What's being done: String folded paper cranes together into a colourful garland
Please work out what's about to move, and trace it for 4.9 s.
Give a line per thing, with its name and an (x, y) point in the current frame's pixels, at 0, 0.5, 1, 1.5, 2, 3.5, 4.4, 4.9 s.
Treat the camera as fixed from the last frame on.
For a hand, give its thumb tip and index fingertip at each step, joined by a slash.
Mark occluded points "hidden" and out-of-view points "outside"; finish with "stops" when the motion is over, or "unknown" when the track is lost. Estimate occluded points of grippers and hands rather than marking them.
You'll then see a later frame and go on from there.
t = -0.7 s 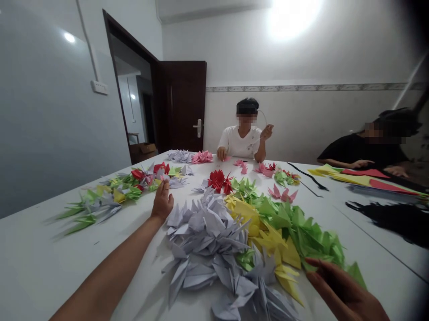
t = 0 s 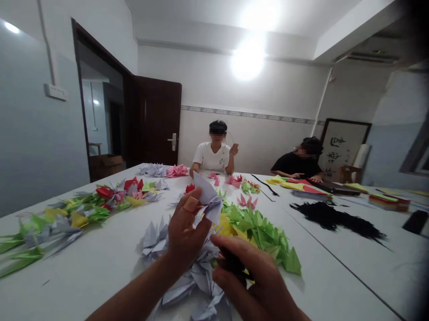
black thread snips: (231, 261) (224, 221) (226, 220) (232, 218) (239, 230) (242, 225) stops
pale lavender paper crane: (208, 198) (202, 197) (207, 201) (211, 209) (217, 217) (218, 221) stops
left hand: (207, 212)/(200, 191) (205, 199)/(204, 202) (209, 204)/(211, 203) (204, 219)/(209, 208) (210, 221)/(218, 214) (215, 231)/(222, 220) (213, 224)/(218, 217) (213, 226)/(218, 218)
right hand: (216, 270)/(210, 239) (214, 222)/(209, 219) (219, 220)/(211, 218) (228, 220)/(227, 229) (225, 229)/(227, 239) (229, 222)/(231, 228) (224, 222)/(224, 218) (225, 224)/(224, 221)

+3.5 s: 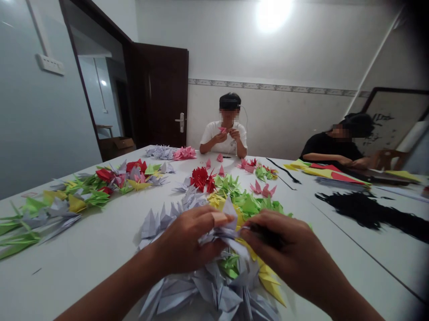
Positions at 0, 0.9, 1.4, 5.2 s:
left hand: (223, 238)/(235, 225) (221, 229)/(229, 218) (220, 230)/(228, 219) (136, 200)/(133, 199)
right hand: (245, 229)/(248, 238) (238, 230)/(238, 221) (239, 233)/(237, 228) unknown

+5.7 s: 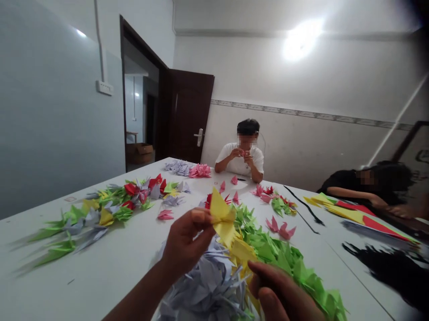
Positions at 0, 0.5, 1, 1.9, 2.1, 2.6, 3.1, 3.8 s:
yellow paper crane: (223, 217) (239, 242) (247, 252) (239, 243) (240, 242) (242, 248) (226, 233) (246, 260)
left hand: (213, 227)/(208, 224) (226, 244)/(229, 245) (233, 252)/(235, 261) (238, 244)/(232, 231) (237, 243)/(233, 232) (239, 252)/(237, 240) (226, 233)/(225, 228) (245, 256)/(240, 248)

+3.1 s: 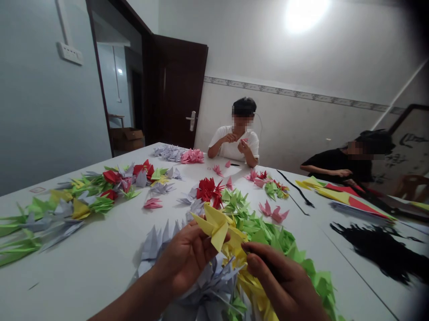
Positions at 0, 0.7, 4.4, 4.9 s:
yellow paper crane: (215, 226) (237, 257) hidden hidden
pink paper crane: (153, 204) (153, 204) (145, 199) (185, 211)
left hand: (215, 226)/(214, 220) (237, 254)/(231, 243) (148, 188)/(150, 188) (190, 202)/(191, 199)
right hand: (249, 254)/(239, 247) (250, 265)/(249, 244) unknown

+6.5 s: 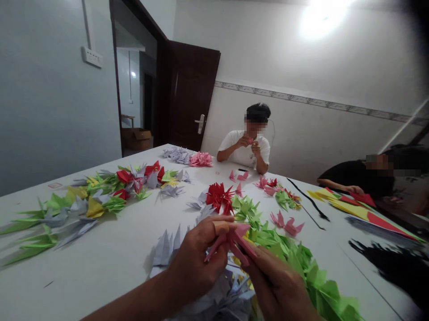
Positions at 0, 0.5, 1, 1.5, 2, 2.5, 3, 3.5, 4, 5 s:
black thread snips: hidden (249, 262) (266, 276) (260, 259) (255, 268) (269, 271) (292, 236) (306, 215) (302, 231) (247, 267)
pink paper crane: (232, 238) (215, 230) (233, 264) (225, 229) (221, 223) (237, 250) (244, 248) (287, 212) (283, 223) (283, 223)
left hand: (227, 243)/(241, 230) (219, 226)/(216, 212) (233, 233)/(239, 228) (229, 224)/(215, 206) (228, 224)/(218, 209) (246, 262)/(246, 241) (245, 260)/(243, 247) (234, 251)/(237, 232) (175, 201)/(176, 194) (228, 233)/(236, 220)
right hand: (247, 260)/(232, 242) (243, 267)/(233, 242) (242, 271)/(240, 276) (247, 262)/(240, 251) (240, 268)/(234, 266) (249, 262)/(245, 260) (256, 258)/(252, 256) (293, 212)/(294, 214) (283, 237)/(286, 230) (239, 274)/(230, 248)

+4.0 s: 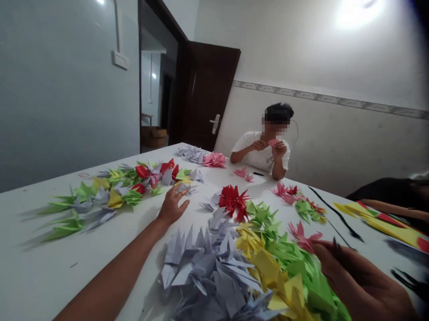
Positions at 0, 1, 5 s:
black thread snips: (337, 249) (270, 282) (272, 263)
pale lavender paper crane: hidden (201, 187) (242, 211)
left hand: (189, 199)/(190, 191) (247, 240)/(256, 227) (241, 210)/(242, 199)
right hand: (312, 253)/(313, 244) (262, 290)/(249, 257) (268, 268)/(259, 247)

